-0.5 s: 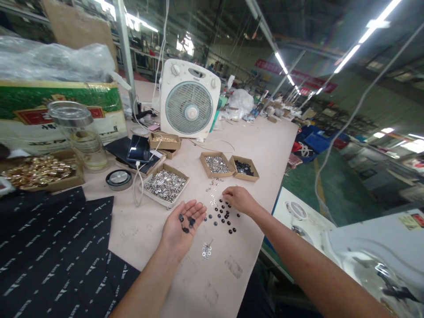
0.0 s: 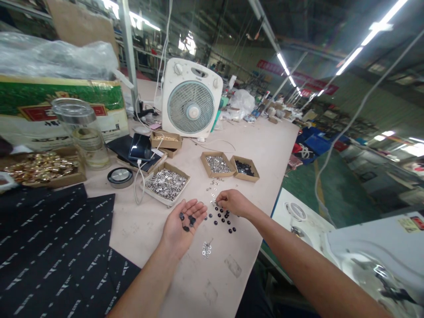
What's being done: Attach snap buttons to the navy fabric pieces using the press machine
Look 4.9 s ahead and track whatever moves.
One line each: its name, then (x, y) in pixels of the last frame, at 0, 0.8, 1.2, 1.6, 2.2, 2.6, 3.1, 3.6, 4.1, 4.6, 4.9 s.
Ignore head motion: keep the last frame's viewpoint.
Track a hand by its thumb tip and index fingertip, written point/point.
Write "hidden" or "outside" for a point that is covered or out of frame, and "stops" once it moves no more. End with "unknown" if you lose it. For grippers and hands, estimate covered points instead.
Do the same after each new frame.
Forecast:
black snap cap: (217, 202) (218, 202) (222, 193) (217, 196) (215, 200) (216, 200) hidden hidden hidden hidden hidden
black snap cap: hidden hidden hidden hidden hidden hidden (193, 219) (190, 218) (218, 191) (214, 192) (213, 193)
right hand: (221, 204)/(217, 205) (220, 203)/(220, 205) (222, 197)/(221, 193) (220, 197)/(216, 196) (218, 201)/(214, 200) (218, 200)/(216, 200) (198, 221)/(194, 214) (193, 221)/(186, 220) (219, 191)/(218, 194) (215, 192)/(216, 196) (214, 192)/(216, 197)

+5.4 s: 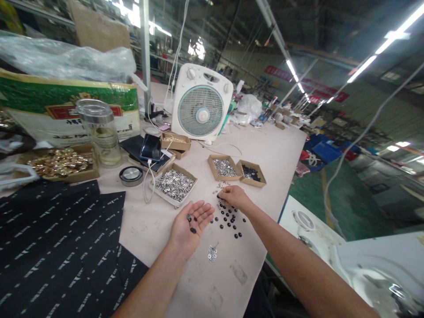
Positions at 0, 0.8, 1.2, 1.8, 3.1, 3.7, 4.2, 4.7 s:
black snap cap: (219, 196) (220, 197) (224, 195) (219, 198) (216, 204) stops
right hand: (219, 195)/(221, 198) (221, 197)/(223, 200) (225, 196)/(225, 197) (220, 201)/(221, 204) (220, 204)/(216, 205) (221, 201)/(220, 204) (225, 201)/(224, 202) (225, 202)/(226, 204)

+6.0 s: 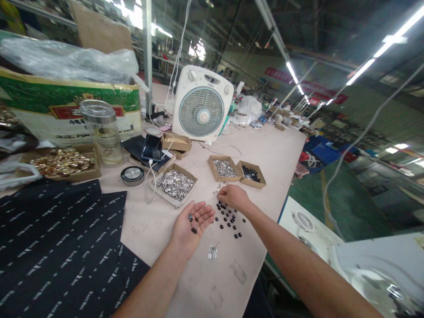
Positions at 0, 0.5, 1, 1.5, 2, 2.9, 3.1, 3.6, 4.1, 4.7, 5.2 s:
right hand: (221, 197)/(220, 198) (221, 197)/(219, 198) (220, 197)/(219, 199) (220, 194)/(219, 197) (220, 198)/(218, 200) (221, 196)/(220, 201) (221, 195)/(221, 202) (220, 198)/(218, 199) (221, 197)/(221, 202) (229, 193)/(225, 194) unknown

